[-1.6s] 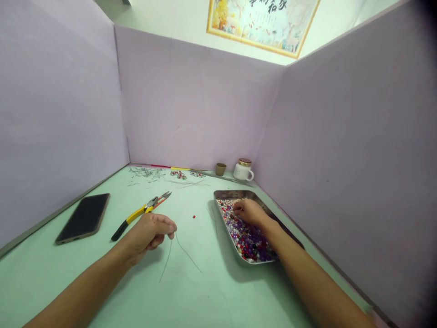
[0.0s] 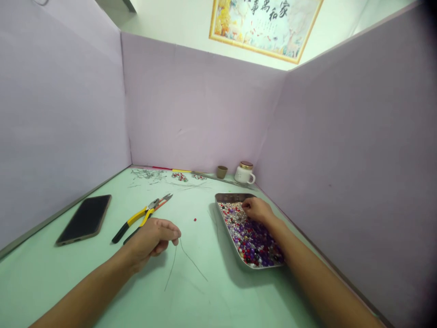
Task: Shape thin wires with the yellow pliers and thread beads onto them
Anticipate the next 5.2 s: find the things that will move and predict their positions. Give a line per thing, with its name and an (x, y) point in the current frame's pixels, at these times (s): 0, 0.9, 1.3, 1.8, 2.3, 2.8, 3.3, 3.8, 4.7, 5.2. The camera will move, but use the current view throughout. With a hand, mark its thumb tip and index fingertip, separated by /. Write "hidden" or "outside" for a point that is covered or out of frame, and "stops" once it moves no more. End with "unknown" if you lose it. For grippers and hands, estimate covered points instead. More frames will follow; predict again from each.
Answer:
right hand: (247, 210)/(243, 210) (228, 209)/(227, 207) (239, 205)/(236, 203) (234, 209)/(227, 206) (237, 205)/(233, 204) (239, 207)/(234, 206) (245, 209)/(242, 207) (239, 210)/(236, 209) (240, 213)/(238, 210) (243, 212)/(242, 210)

